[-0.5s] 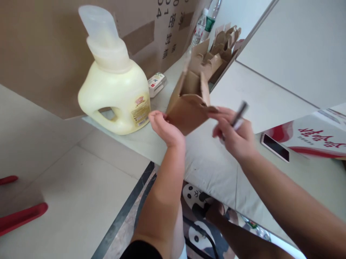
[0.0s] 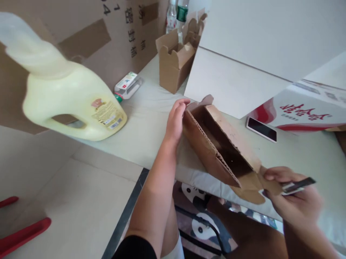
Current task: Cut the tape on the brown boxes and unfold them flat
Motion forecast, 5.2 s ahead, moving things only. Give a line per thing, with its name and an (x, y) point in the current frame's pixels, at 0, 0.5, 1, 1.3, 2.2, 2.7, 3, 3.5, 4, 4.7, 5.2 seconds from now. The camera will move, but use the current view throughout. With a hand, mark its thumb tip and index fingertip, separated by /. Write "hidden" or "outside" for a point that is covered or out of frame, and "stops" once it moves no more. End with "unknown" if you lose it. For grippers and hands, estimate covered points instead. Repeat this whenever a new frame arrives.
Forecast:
brown cardboard box with torn tape: (222, 150) (255, 148) (258, 153) (250, 151) (260, 134) (239, 117) (242, 127) (239, 115) (240, 121) (242, 123) (240, 120)
utility knife: (292, 188) (297, 182) (300, 178) (297, 176) (303, 180) (271, 170) (259, 162) (248, 164) (257, 161) (253, 161) (254, 161)
left hand: (183, 102)/(189, 105) (221, 112)/(219, 120) (236, 125)/(229, 120) (226, 123)/(223, 124) (228, 130)/(223, 137) (216, 119)/(215, 122) (223, 127)/(217, 126) (221, 121)/(217, 121) (221, 123)/(217, 123) (224, 125)/(218, 122) (221, 123)/(217, 123)

